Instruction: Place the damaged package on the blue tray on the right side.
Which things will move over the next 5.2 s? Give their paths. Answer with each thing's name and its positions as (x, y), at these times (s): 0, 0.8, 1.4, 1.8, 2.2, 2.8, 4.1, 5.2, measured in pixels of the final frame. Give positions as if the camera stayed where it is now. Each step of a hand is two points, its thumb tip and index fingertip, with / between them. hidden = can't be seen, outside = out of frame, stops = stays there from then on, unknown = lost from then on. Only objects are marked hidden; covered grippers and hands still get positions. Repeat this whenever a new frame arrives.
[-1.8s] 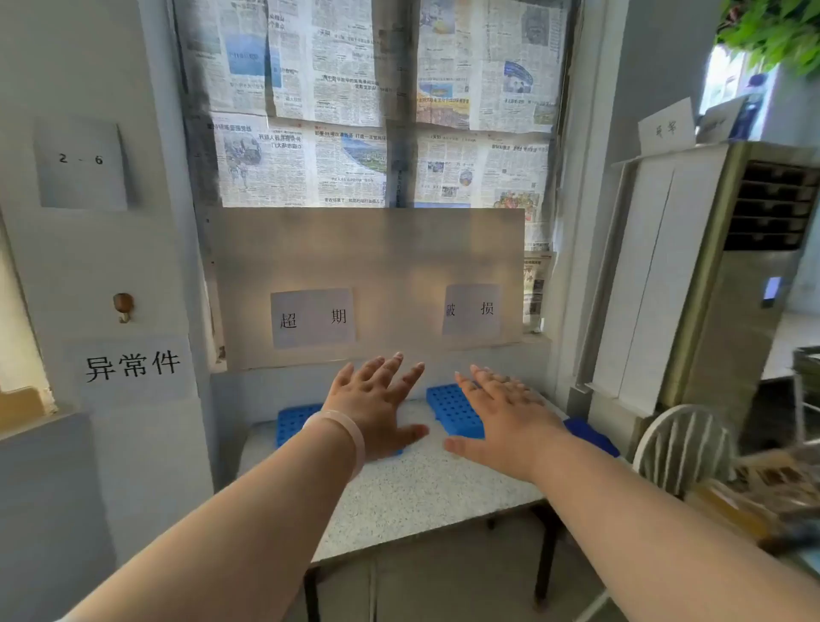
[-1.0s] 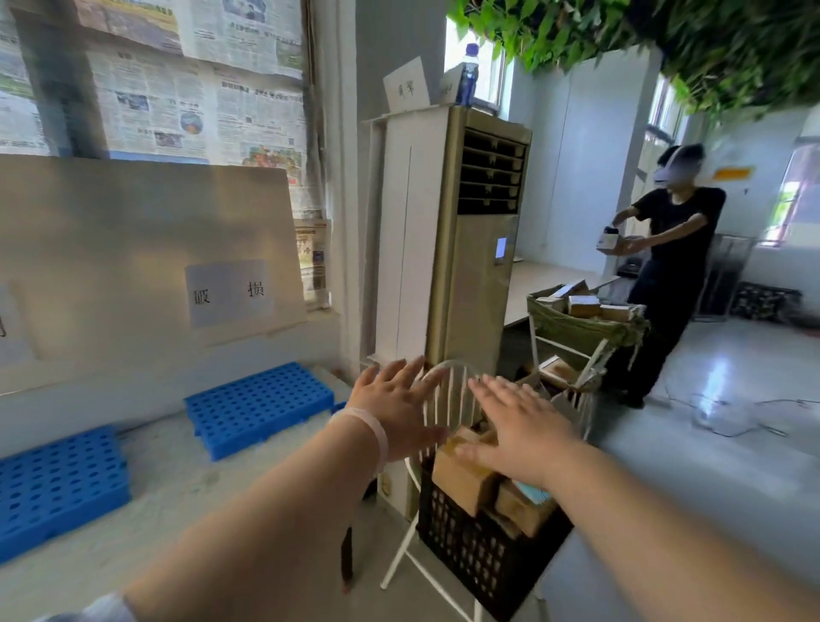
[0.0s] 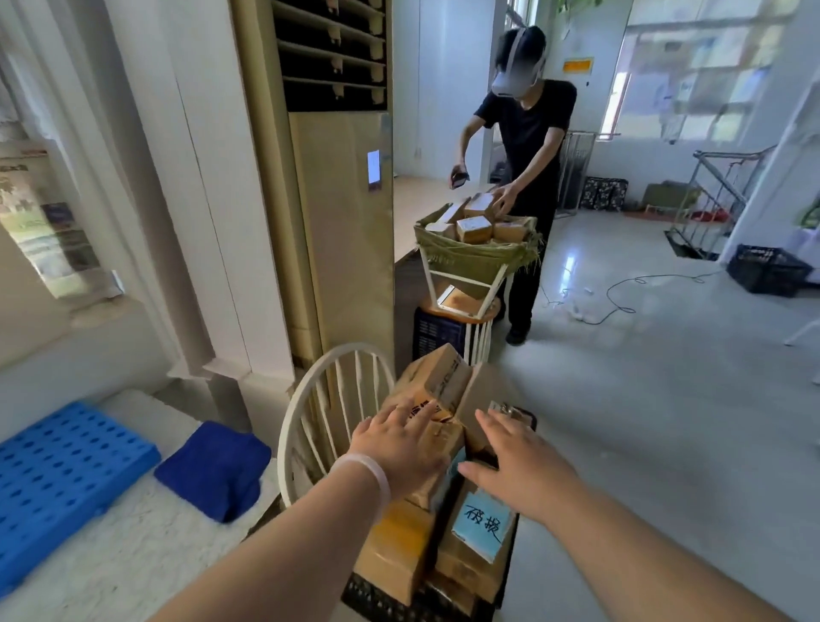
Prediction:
small cardboard box with black print and blue note: (429, 381) (430, 366) (429, 374) (410, 352) (398, 332) (418, 346) (419, 332) (390, 355)
left hand: (448, 450)/(436, 392) (440, 378)/(429, 350) (415, 379)/(408, 360) (393, 364)/(385, 338) (417, 345)/(373, 327) (406, 340)/(381, 328) (410, 336)/(368, 312) (382, 344)/(319, 336)
right hand: (456, 460)/(478, 400) (438, 373)/(451, 350) (426, 373)/(449, 352) (403, 355)/(431, 324) (402, 333)/(410, 311) (425, 347)/(451, 325) (444, 324)/(461, 332) (412, 338)/(445, 315)

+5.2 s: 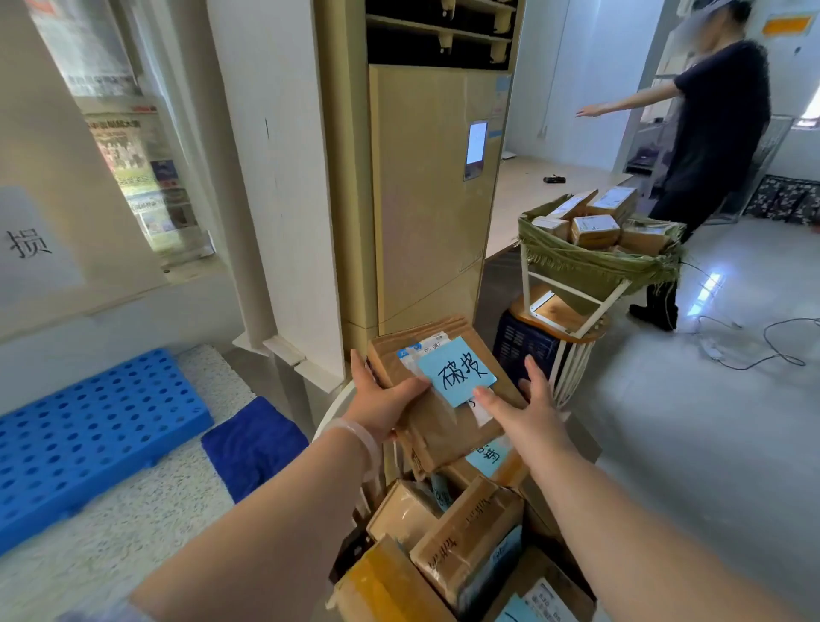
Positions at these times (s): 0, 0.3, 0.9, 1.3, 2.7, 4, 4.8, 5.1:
small cardboard box with black print and blue note: (445, 391) (399, 398) (179, 469) outside outside outside outside outside
left hand: (432, 382)/(361, 351) (381, 383)/(323, 357) (164, 498)/(101, 414) outside outside outside outside outside
right hand: (474, 384)/(527, 356) (434, 384)/(452, 360) (183, 462)/(209, 396) outside outside outside outside outside

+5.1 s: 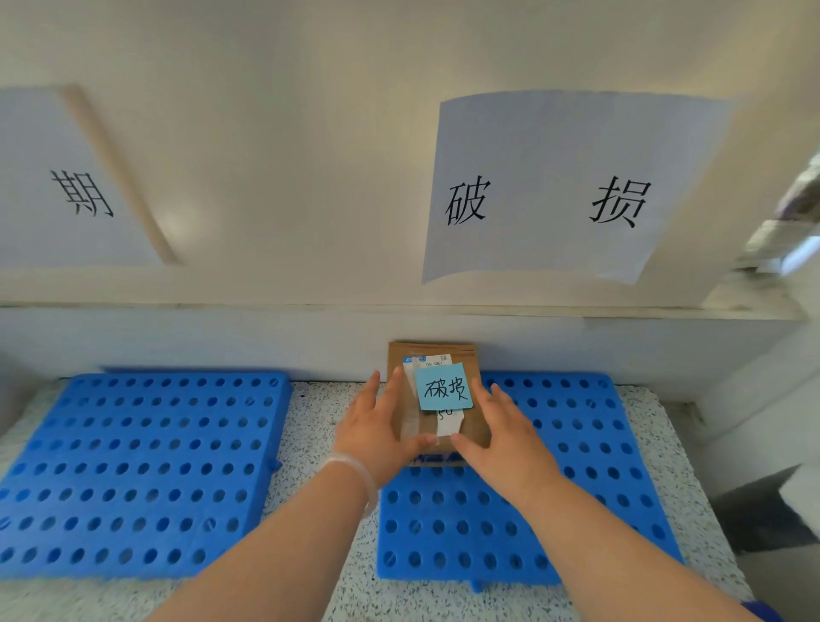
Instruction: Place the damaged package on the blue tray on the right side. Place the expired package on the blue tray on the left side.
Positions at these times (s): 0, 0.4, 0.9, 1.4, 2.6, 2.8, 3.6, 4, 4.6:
left hand: (433, 431)/(393, 360) (482, 530)/(464, 417) outside unknown
right hand: (450, 430)/(475, 371) (490, 559)/(539, 445) outside unknown

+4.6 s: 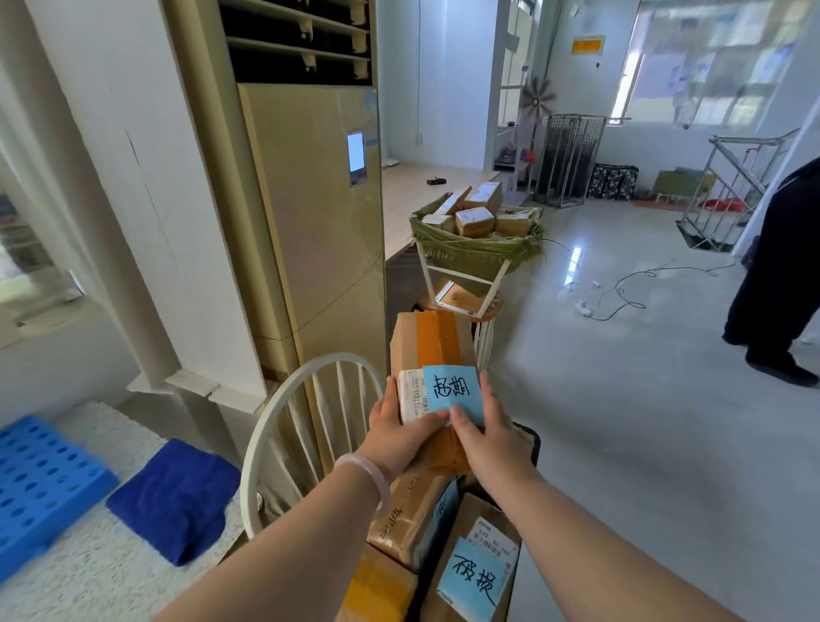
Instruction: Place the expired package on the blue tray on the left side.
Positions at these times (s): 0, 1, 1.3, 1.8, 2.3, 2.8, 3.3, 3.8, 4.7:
long cardboard box with orange tape and blue note: (436, 389) outside outside hidden hidden hidden hidden hidden hidden
left hand: (458, 408)/(396, 370) outside outside unknown
right hand: (451, 400)/(485, 367) outside outside unknown

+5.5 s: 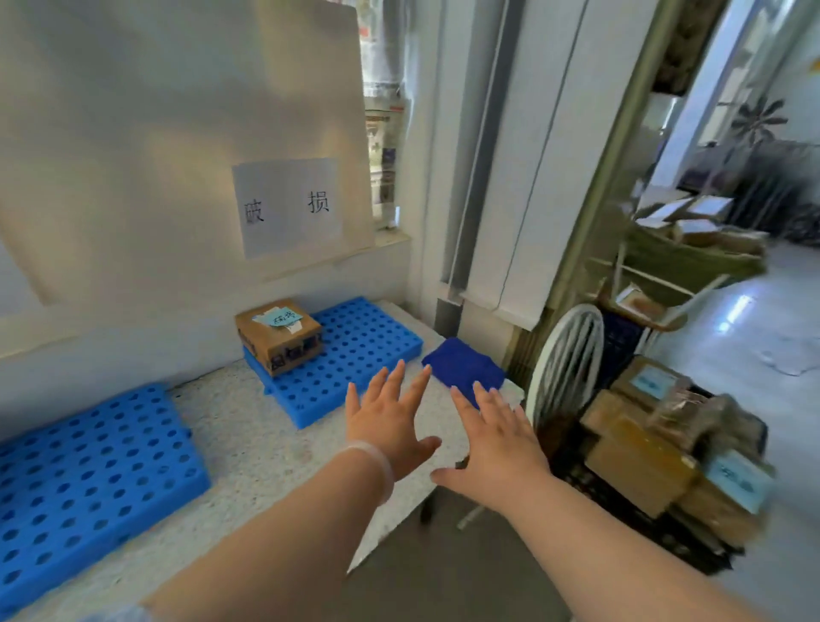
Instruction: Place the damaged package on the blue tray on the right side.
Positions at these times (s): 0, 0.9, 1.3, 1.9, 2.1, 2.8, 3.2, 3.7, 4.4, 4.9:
flat cardboard box with white shipping label and blue note: (679, 417) (679, 417) (679, 417) (687, 420) (683, 410) (700, 365) (703, 361) (705, 364) (703, 336) (718, 355)
left hand: (443, 428)/(426, 356) (716, 429)/(715, 370) (720, 428)/(713, 387) (706, 411)/(694, 382) (694, 389)/(684, 362) (700, 347)/(674, 323) (701, 333)/(663, 320) (689, 316)/(637, 318) (686, 325)/(652, 321) (705, 330)/(655, 326)
right hand: (428, 460)/(456, 375) (722, 440)/(779, 400) (735, 439)/(766, 414) (718, 412)/(734, 396) (715, 390)/(735, 382) (724, 353)/(759, 356) (735, 347)/(757, 352) (744, 356)/(764, 359) (730, 324)/(722, 354) (733, 352)/(753, 355)

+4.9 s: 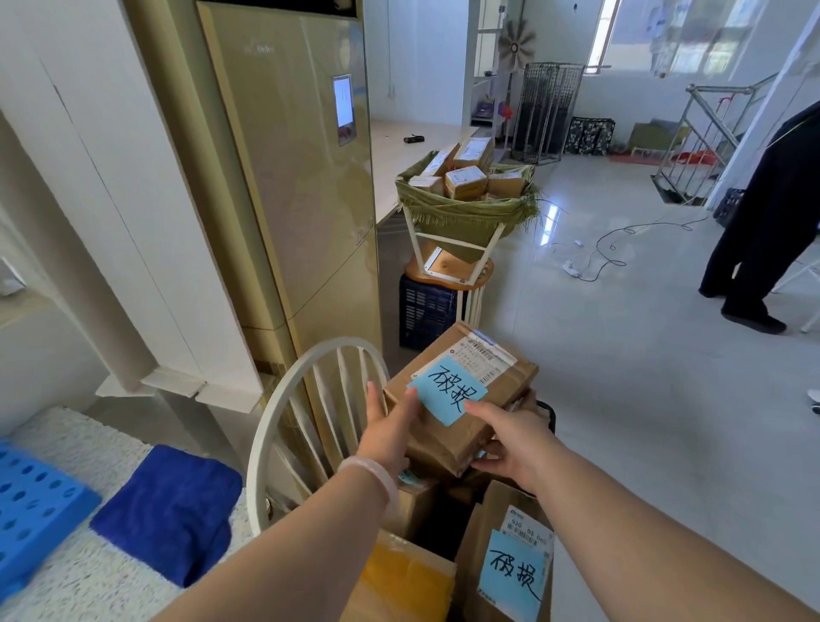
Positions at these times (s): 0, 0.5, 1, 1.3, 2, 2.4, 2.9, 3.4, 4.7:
flat cardboard box with white shipping label and blue note: (460, 392) (433, 422) (331, 437) (210, 497) outside outside outside outside outside
left hand: (418, 389)/(373, 383) (410, 425)/(380, 381) (319, 473)/(273, 417) (167, 573)/(104, 507) outside outside outside outside outside
right hand: (458, 408)/(485, 400) (453, 423)/(496, 375) (341, 443)/(348, 384) (181, 533)/(187, 449) outside outside outside outside outside

